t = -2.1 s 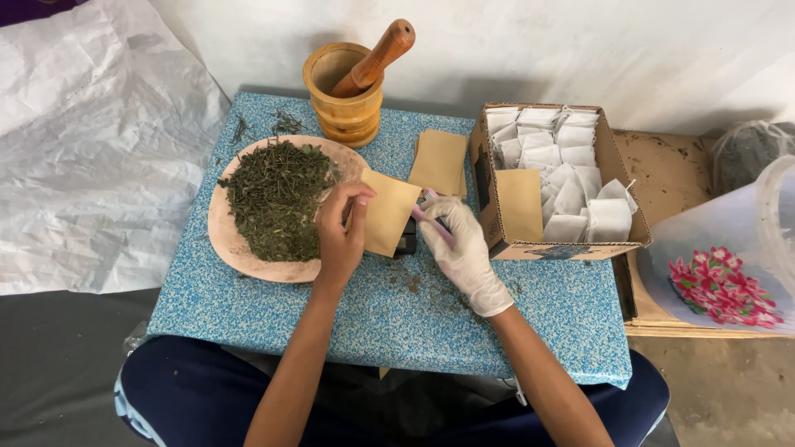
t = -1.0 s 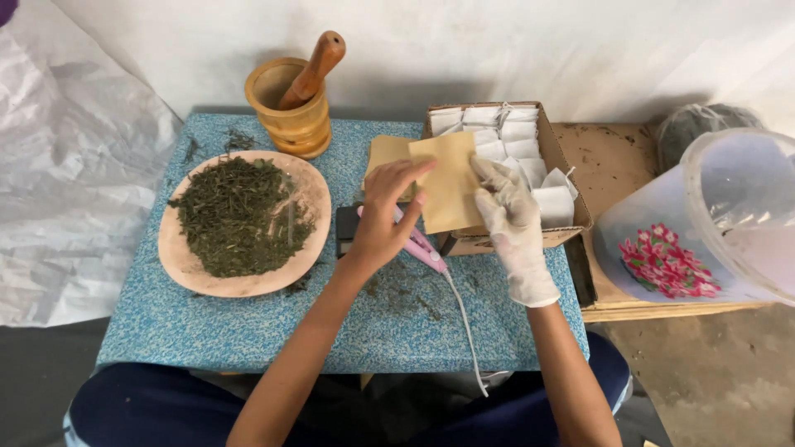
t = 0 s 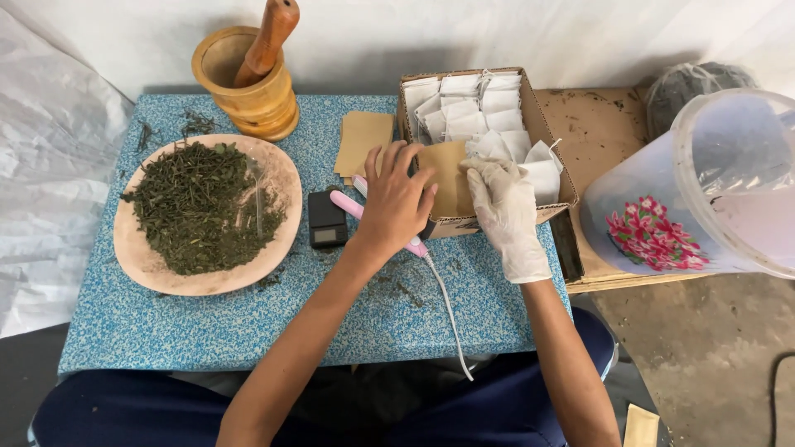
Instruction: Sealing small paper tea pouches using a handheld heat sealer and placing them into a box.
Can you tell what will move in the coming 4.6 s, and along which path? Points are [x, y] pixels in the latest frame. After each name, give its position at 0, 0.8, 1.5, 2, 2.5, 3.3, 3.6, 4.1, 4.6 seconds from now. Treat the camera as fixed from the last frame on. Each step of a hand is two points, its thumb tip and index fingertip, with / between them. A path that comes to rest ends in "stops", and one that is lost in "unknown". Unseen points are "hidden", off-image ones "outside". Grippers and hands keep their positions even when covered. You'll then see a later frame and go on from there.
white tea bag: hidden hidden hidden hidden [498, 99] [362, 191] [344, 205] [332, 201] [340, 209]
left hand: [431, 187]/[432, 177] [443, 187]/[461, 168] [494, 124]/[498, 112] [484, 126]/[491, 116] [519, 100]/[518, 96] [362, 183]/[358, 174] [346, 207]/[350, 219] [324, 203]/[344, 205] [317, 202]/[308, 159]
right hand: [466, 173]/[461, 162] [485, 165]/[483, 144] [506, 133]/[506, 108] [508, 125]/[512, 126] [531, 91]/[528, 91] [370, 170]/[371, 167] [353, 184]/[349, 182] [358, 203]/[351, 169] [361, 203]/[365, 164]

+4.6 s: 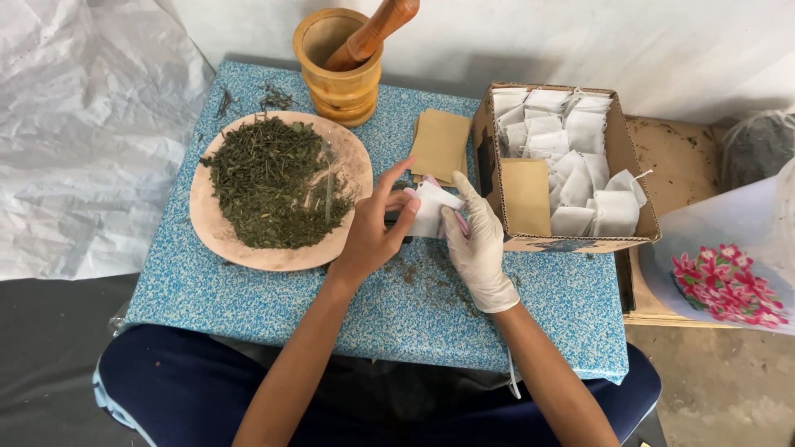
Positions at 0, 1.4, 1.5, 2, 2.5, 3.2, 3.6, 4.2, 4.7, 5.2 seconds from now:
pink handheld heat sealer: [455, 220] [455, 220] [455, 220] [455, 220] [455, 220] [455, 220] [455, 220] [455, 220] [455, 220] [433, 207]
white tea bag: [431, 210] [428, 215] [427, 215] [420, 222] [421, 218] [426, 212] [417, 204] [421, 203] [416, 196] [408, 191]
left hand: [416, 201]/[413, 157] [420, 201]/[420, 205] [418, 202]/[420, 203] [418, 206]/[418, 206] [413, 204]/[416, 204] [417, 199]/[418, 199] [409, 193]/[413, 192] [420, 203]/[421, 199] [411, 194]/[405, 194] [393, 180]/[399, 195]
right hand: [446, 206]/[460, 169] [447, 209]/[445, 208] [449, 209]/[447, 205] [440, 218]/[433, 193] [442, 213]/[433, 190] [440, 203]/[437, 198] [429, 198]/[420, 179] [450, 195]/[441, 182] [458, 192]/[453, 167] [413, 221]/[449, 188]

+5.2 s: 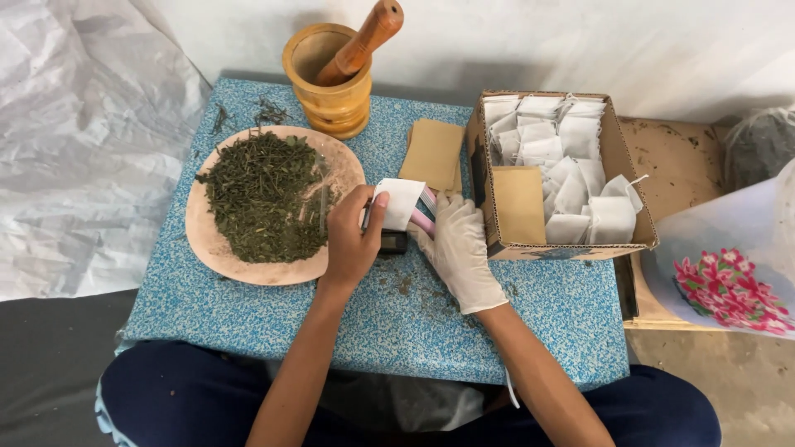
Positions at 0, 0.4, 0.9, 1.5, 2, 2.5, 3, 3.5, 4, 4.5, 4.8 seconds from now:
pink handheld heat sealer: [426, 217] [436, 204] [444, 200] [412, 214] [416, 212] stops
left hand: [380, 193]/[388, 208] [376, 189]/[382, 201] [391, 186]/[397, 191] [397, 194]/[394, 203] [394, 196]/[395, 201] [390, 193]/[395, 200] [394, 192]/[393, 199] [391, 195]/[394, 201] [396, 197]/[397, 203] stops
right hand: [407, 231]/[442, 198] [420, 207]/[442, 196] [428, 196]/[423, 189] [394, 236]/[410, 206] [394, 228]/[412, 204] [399, 223]/[416, 200] [397, 233]/[421, 199] [402, 227]/[421, 196] [399, 229]/[420, 198] [403, 225]/[420, 206] [404, 224]/[422, 206]

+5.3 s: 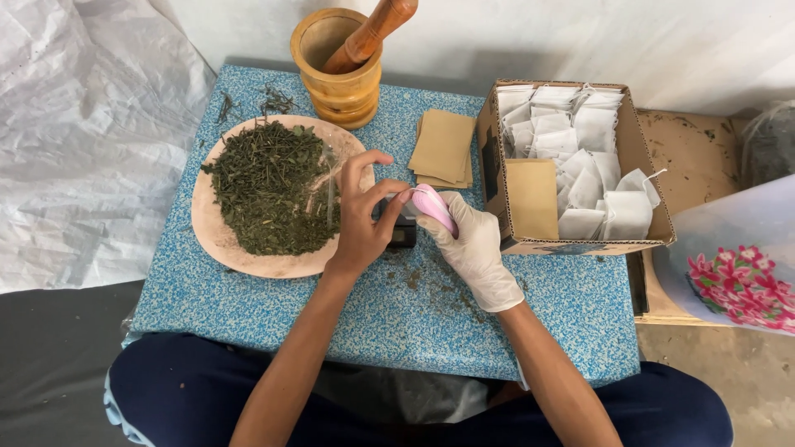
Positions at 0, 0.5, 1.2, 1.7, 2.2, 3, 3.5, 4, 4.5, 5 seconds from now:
left hand: [407, 188]/[409, 197] [405, 186]/[405, 197] [405, 186]/[402, 198] [405, 185]/[402, 197] [403, 184]/[401, 196] [400, 184]/[397, 194] [398, 183]/[393, 193] [401, 185]/[396, 197] stops

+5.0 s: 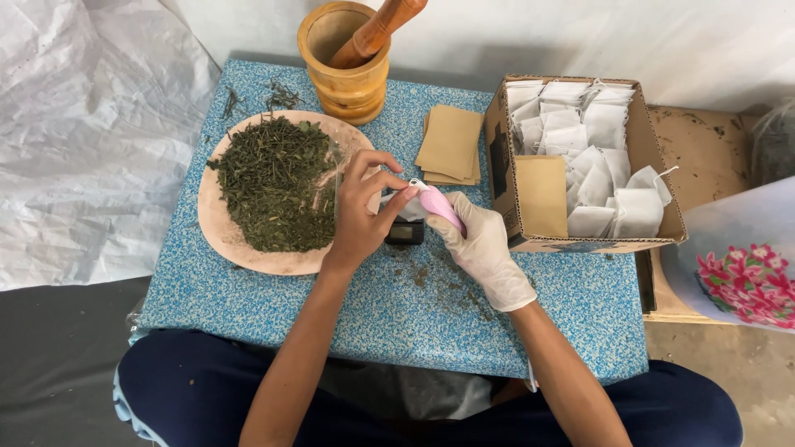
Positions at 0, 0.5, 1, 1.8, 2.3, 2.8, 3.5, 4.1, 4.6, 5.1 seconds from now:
white tea bag: [412, 202] [413, 199] [409, 197] [406, 194] [405, 191] [404, 189] [403, 187] [367, 166] [399, 180] [420, 197]
left hand: [416, 186]/[407, 195] [414, 183]/[405, 193] [410, 180]/[401, 191] [404, 177]/[393, 188] [401, 175]/[390, 186] [397, 173]/[384, 185] [394, 172]/[382, 183] [350, 157]/[343, 174] [378, 167]/[385, 177] [408, 184]/[405, 178]
right hand: [424, 215]/[435, 208] [426, 214]/[438, 211] [424, 217]/[437, 213] [421, 217]/[435, 211] [423, 217]/[436, 212] [424, 218]/[436, 212] [424, 218]/[436, 212] [430, 209]/[441, 205] [428, 212]/[448, 185] [414, 230]/[441, 182]

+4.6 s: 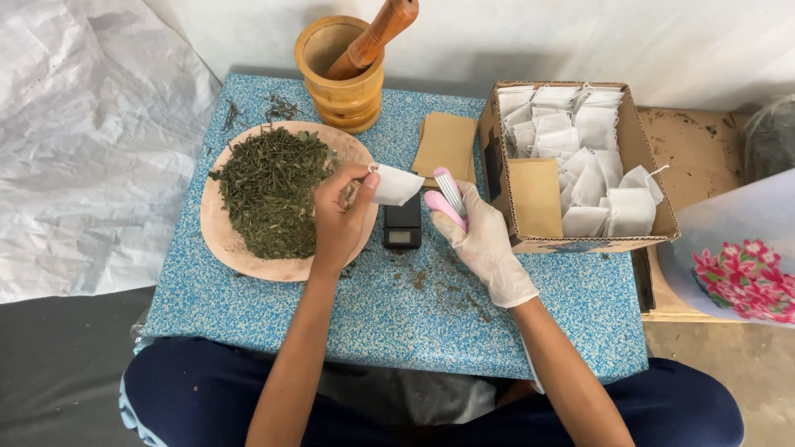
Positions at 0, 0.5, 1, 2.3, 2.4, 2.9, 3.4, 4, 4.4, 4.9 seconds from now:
white tea bag: [395, 185] [416, 201] [422, 209] [415, 208] [414, 208] [413, 208] stops
left hand: [374, 173]/[381, 183] [404, 189]/[401, 183] [415, 198]/[417, 195] [415, 199]/[415, 198] [415, 199]/[416, 197] [416, 200]/[418, 196] [413, 196]/[406, 201] [412, 191]/[401, 198] stops
right hand: [425, 215]/[443, 189] [411, 234]/[437, 186] [414, 229]/[436, 192] [416, 224]/[431, 201] [417, 223]/[431, 200] [418, 221]/[432, 201] [416, 224]/[430, 204] stops

